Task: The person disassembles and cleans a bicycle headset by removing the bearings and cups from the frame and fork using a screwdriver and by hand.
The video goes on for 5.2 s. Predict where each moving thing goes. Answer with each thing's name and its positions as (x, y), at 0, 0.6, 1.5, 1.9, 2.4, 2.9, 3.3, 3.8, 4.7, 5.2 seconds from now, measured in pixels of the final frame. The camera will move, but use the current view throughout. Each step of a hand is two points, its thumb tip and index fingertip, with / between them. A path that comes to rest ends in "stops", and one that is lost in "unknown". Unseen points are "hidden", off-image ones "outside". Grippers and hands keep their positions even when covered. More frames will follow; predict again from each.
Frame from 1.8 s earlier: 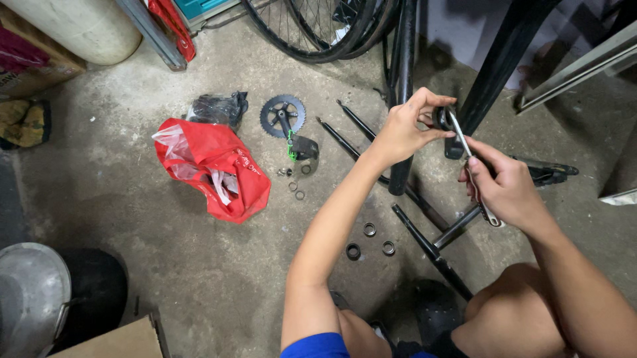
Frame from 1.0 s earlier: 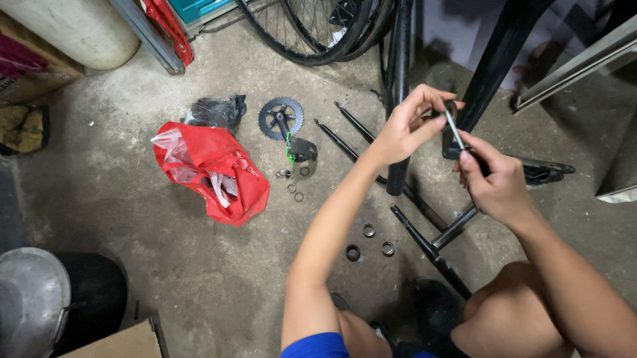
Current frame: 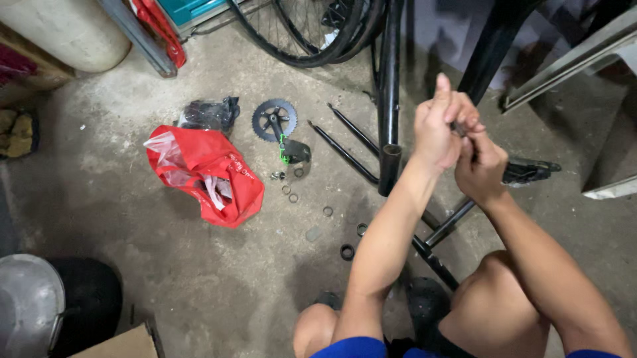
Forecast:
black headset cup with bearing: (457, 126) (441, 125) (454, 139) (463, 134) (445, 149) (451, 135) (440, 126) (409, 137) (406, 138) (404, 139)
screwdriver with red and white patterned handle: (468, 145) (469, 145) (468, 150) (478, 155) (478, 163) (465, 163) (462, 164) (456, 145) (473, 118) (442, 135)
left hand: (435, 80)/(444, 124) (423, 96)/(450, 111) (445, 102)/(445, 127) (465, 104)/(477, 107) (455, 126)/(474, 127) (456, 107)/(474, 107) (453, 133)/(447, 122) (415, 149)/(414, 130) (411, 148)/(412, 128) (409, 150)/(409, 132)
right hand: (463, 135)/(462, 128) (464, 147)/(466, 143) (463, 151)/(462, 143) (476, 160)/(469, 148) (473, 177)/(469, 150) (463, 171)/(460, 157) (462, 168)/(453, 155) (453, 149)/(452, 148) (459, 135)/(466, 128) (420, 147)/(418, 131)

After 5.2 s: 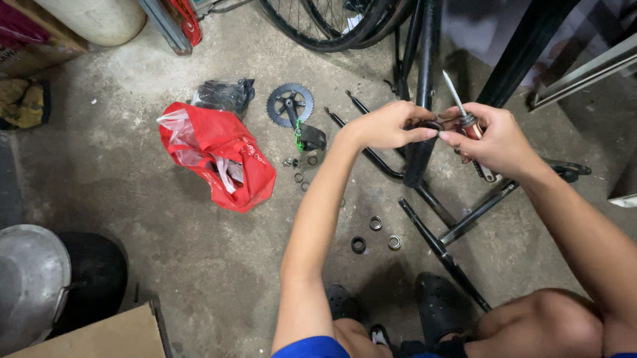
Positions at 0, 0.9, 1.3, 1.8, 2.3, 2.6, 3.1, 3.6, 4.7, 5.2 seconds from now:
screwdriver with red and white patterned handle: (469, 125) (467, 128) (467, 127) (466, 129) (470, 132) (468, 132) (468, 132) (465, 133) (460, 134) (485, 141)
left hand: (433, 139)/(433, 121) (424, 138)/(427, 116) (425, 145)/(428, 119) (425, 145)/(427, 117) (427, 141)/(429, 115) (423, 142)/(427, 113) (424, 146)/(428, 115) (423, 146)/(424, 112) (422, 142)/(420, 124) (426, 143)/(423, 110)
right hand: (445, 136)/(443, 120) (441, 136)/(441, 129) (441, 137)/(441, 129) (441, 137)/(440, 129) (454, 128)/(442, 120) (451, 130)/(441, 122) (447, 133)/(441, 124) (441, 140)/(443, 127) (435, 134)/(443, 125) (463, 140)/(463, 121)

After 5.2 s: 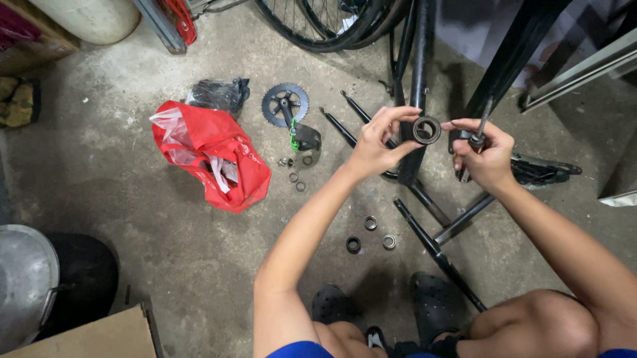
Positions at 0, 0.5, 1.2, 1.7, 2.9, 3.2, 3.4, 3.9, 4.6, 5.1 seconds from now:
black headset cup with bearing: (426, 130) (438, 132) (423, 125) (423, 124) (425, 126) (431, 131) (426, 129) (412, 120) (347, 146) (308, 156)
screwdriver with red and white patterned handle: (476, 140) (475, 143) (467, 149) (474, 143) (516, 243) (491, 245) (476, 247) (471, 274) stops
left hand: (419, 143)/(415, 110) (429, 146)/(429, 111) (420, 140)/(414, 108) (418, 140)/(413, 118) (419, 141)/(414, 111) (425, 146)/(422, 118) (422, 146)/(416, 118) (409, 135)/(403, 110) (356, 159)/(355, 135) (315, 165)/(306, 147)
right hand: (455, 140)/(455, 122) (443, 150)/(450, 122) (449, 150)/(448, 149) (455, 138)/(451, 136) (506, 234)/(505, 235) (483, 250)/(484, 248) (476, 248)/(471, 245) (428, 220)/(421, 205) (427, 211)/(425, 205) (391, 229)/(386, 218)

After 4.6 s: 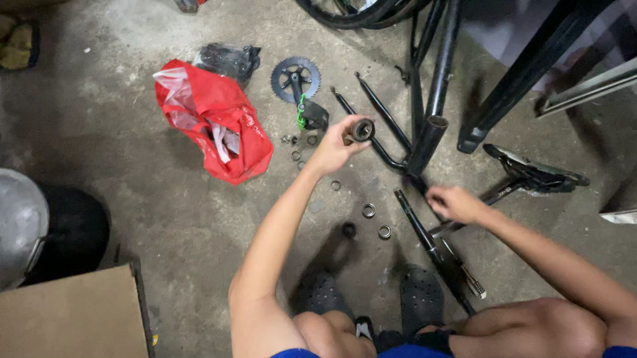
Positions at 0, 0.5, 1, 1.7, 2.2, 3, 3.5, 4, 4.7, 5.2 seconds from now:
black headset cup with bearing: (362, 130) (318, 138) (327, 138) (344, 146) (353, 166) (340, 208) (353, 199) (384, 202) (401, 200) (391, 202)
screwdriver with red and white patterned handle: (465, 271) (465, 271) (465, 271) (465, 271) (465, 271) (467, 271) (462, 244) (434, 235) (420, 237) (431, 243)
left hand: (370, 145)/(372, 120) (324, 148)/(318, 127) (333, 150)/(320, 131) (342, 160)/(340, 140) (350, 178)/(346, 158) (343, 217)/(336, 199) (351, 209)/(350, 192) (390, 211)/(381, 199) (405, 213)/(402, 193) (400, 210)/(393, 196)
right hand: (431, 205)/(429, 199) (395, 219)/(391, 208) (416, 261)/(409, 249) (401, 227)/(398, 219) (401, 204)/(397, 194) (448, 262)/(457, 253) (450, 235)/(444, 233) (429, 223)/(421, 213) (417, 229)/(412, 226) (421, 226)/(413, 219)

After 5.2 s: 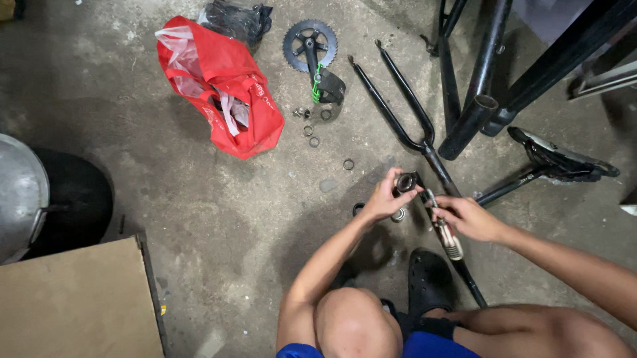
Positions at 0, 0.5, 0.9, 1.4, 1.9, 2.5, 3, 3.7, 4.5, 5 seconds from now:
black headset cup with bearing: (404, 183) (409, 184) (410, 185) (410, 190) (401, 185) (402, 185) (407, 183) (407, 179) (410, 181) (383, 163)
screwdriver with red and white patterned handle: (442, 227) (430, 220) (437, 210) (440, 215) hidden hidden hidden hidden hidden hidden
left hand: (413, 192)/(407, 177) (419, 193)/(410, 174) (418, 195)/(414, 173) (415, 202)/(414, 174) (408, 197)/(402, 172) (410, 201)/(406, 172) (418, 195)/(411, 169) (416, 191)/(410, 165) (405, 191)/(407, 173) (382, 178)/(379, 158)
right hand: (434, 210)/(426, 202) (418, 206)/(414, 200) (423, 202)/(419, 195) (423, 203)/(418, 199) (411, 190)/(404, 181) (414, 193)/(408, 182) (414, 197)/(408, 165) (418, 195)/(418, 159) (401, 183)/(406, 172) (376, 171)/(379, 154)

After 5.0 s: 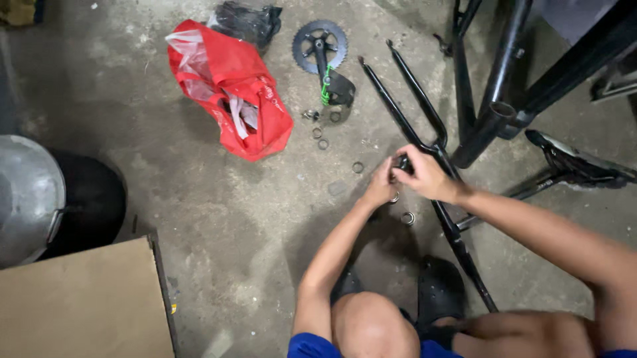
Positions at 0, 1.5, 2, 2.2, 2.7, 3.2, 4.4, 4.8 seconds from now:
black headset cup with bearing: (402, 163) (411, 161) (410, 158) (415, 157) (411, 155) (409, 159) (432, 142) (431, 146)
left hand: (400, 178)/(397, 156) (415, 163)/(416, 154) (411, 163)/(412, 158) (411, 162)/(410, 156) (409, 161)/(411, 152) (411, 168)/(415, 161) (430, 174)/(429, 169) (422, 178)/(421, 175)
right hand: (395, 171)/(399, 153) (397, 161)/(406, 150) (401, 160)/(408, 150) (404, 161)/(413, 151) (401, 155)/(409, 145) (398, 157)/(405, 145) (418, 137)/(430, 139) (414, 142)/(426, 143)

